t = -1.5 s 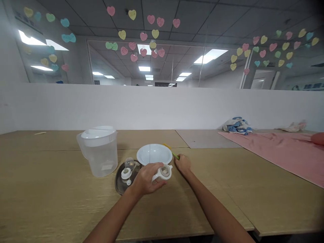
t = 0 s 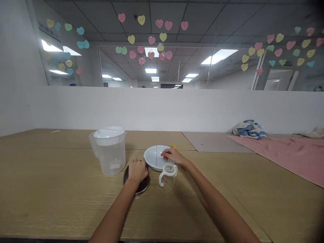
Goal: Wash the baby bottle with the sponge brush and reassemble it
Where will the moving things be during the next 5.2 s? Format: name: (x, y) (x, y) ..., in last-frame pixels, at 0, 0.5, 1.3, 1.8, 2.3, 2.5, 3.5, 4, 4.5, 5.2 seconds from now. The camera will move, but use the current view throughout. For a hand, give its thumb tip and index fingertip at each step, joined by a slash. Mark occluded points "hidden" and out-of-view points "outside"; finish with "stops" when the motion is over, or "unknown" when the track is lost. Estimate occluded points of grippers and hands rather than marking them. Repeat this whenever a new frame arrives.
thin wire straw brush: (156, 157) (158, 156) (157, 138) (156, 131) (156, 134) (157, 129) (156, 142) (157, 151) (156, 154) (155, 157)
small clear silicone bottle insert: hidden hidden (137, 153) (140, 152) (151, 156) (155, 161) stops
left hand: (144, 167)/(144, 165) (141, 167)/(142, 162) (138, 155)/(135, 150) (141, 151)/(139, 148) (154, 158)/(154, 156) (157, 163)/(157, 162) stops
right hand: (163, 154)/(161, 158) (159, 159)/(157, 161) (166, 142)/(161, 140) (167, 137)/(164, 135) (165, 138)/(162, 135) (163, 138)/(161, 132) (156, 155)/(154, 154) (152, 138)/(149, 149) (150, 147)/(143, 149) (152, 151)/(147, 152)

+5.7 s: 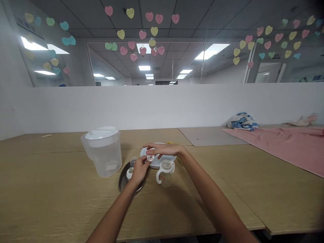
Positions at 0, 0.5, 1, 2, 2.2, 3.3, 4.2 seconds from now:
thin wire straw brush: hidden hidden hidden (150, 149) (150, 148) (163, 140) hidden
small clear silicone bottle insert: (150, 158) (150, 158) (151, 158) (150, 156) (150, 156) (151, 157) (151, 151)
right hand: (147, 153)/(142, 147) (148, 157)/(143, 146) (150, 158)/(145, 144) (148, 146)/(149, 148) (150, 140)/(150, 143) (171, 127)/(170, 129) (152, 154)/(149, 154)

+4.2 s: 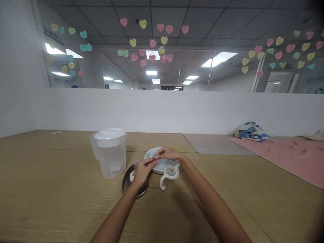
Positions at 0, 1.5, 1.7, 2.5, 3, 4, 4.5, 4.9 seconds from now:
small clear silicone bottle insert: (156, 155) (170, 167) (171, 171) stops
white bottle collar with nipple and straw: (133, 176) (140, 173) (141, 171) (149, 156) (149, 156) (148, 157) (145, 158) (145, 154)
left hand: (155, 160)/(156, 159) (132, 152)/(138, 162) (133, 151)/(138, 161) (145, 156)/(147, 154) (148, 156)/(150, 156) (146, 155)/(149, 152) (143, 156)/(147, 153) (144, 157)/(143, 149)
right hand: (156, 159)/(153, 158) (173, 169)/(167, 160) (156, 166)/(152, 158) (149, 156)/(151, 154) (152, 151)/(149, 153) (152, 155)/(154, 156) (150, 155)/(152, 156) (149, 155)/(146, 151)

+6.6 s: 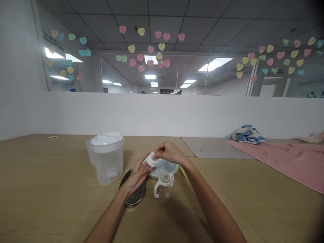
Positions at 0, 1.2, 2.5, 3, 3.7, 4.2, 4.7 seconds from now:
white bottle collar with nipple and straw: (152, 160) (163, 175) stops
left hand: (149, 167)/(151, 156) (163, 186)/(163, 171) (164, 187)/(164, 174) (164, 187)/(163, 173) (165, 188)/(164, 173) (152, 168)/(157, 163) (137, 167)/(138, 162)
right hand: (154, 157)/(155, 156) (168, 167)/(161, 171) (161, 178)/(159, 168) (165, 175)/(161, 171) (163, 177)/(163, 171) (162, 175)/(163, 170) (164, 174)/(163, 171)

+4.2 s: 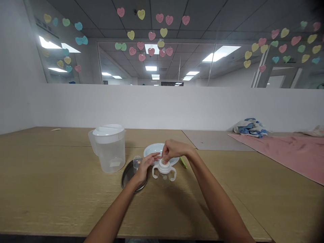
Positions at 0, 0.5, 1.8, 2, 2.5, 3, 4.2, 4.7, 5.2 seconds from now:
clear plastic bottle cap: (137, 162) (138, 159) (164, 148) (167, 148) (164, 157) (165, 158) (165, 158) (165, 158) (171, 138)
left hand: (154, 158)/(159, 154) (139, 158)/(140, 153) (167, 172)/(154, 149) (166, 171)/(155, 148) (167, 172)/(158, 150) (167, 171)/(161, 160) (168, 170)/(162, 162) (167, 171)/(162, 161) (168, 171)/(163, 155)
right hand: (164, 164)/(164, 160) (165, 163)/(164, 161) (166, 157)/(157, 145) (168, 156)/(162, 146) (169, 167)/(159, 155) (169, 170)/(160, 155) (171, 170)/(161, 155) (171, 168)/(161, 154) (171, 144)/(169, 136)

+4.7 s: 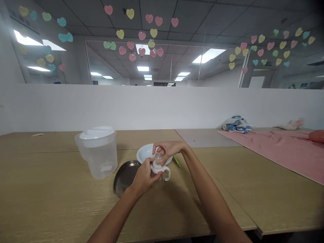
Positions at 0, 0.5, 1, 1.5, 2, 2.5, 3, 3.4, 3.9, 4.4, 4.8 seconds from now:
white bottle collar with nipple and straw: (157, 166) (158, 165) (158, 165) (158, 166) (159, 166) (158, 164) (159, 160) (158, 146) (163, 140) (156, 149) (162, 144)
clear plastic bottle cap: (158, 158) (163, 138) hidden hidden hidden hidden hidden hidden hidden (149, 153) (149, 153)
left hand: (161, 171)/(155, 161) (161, 171)/(157, 156) (162, 171)/(161, 160) (161, 171)/(158, 158) (163, 175)/(155, 155) (163, 175)/(156, 156) (163, 175)/(156, 155) (163, 176)/(155, 155) (165, 179)/(156, 154) (156, 166)/(156, 158) (156, 166)/(157, 160)
right hand: (164, 168)/(154, 155) (163, 144)/(161, 136) (162, 160)/(159, 156) (151, 162)/(158, 161) (161, 173)/(155, 163) (157, 157)/(160, 157) (164, 150)/(153, 152) (160, 137)/(155, 134) (162, 132)/(160, 131) (159, 143)/(156, 142) (165, 138)/(163, 137)

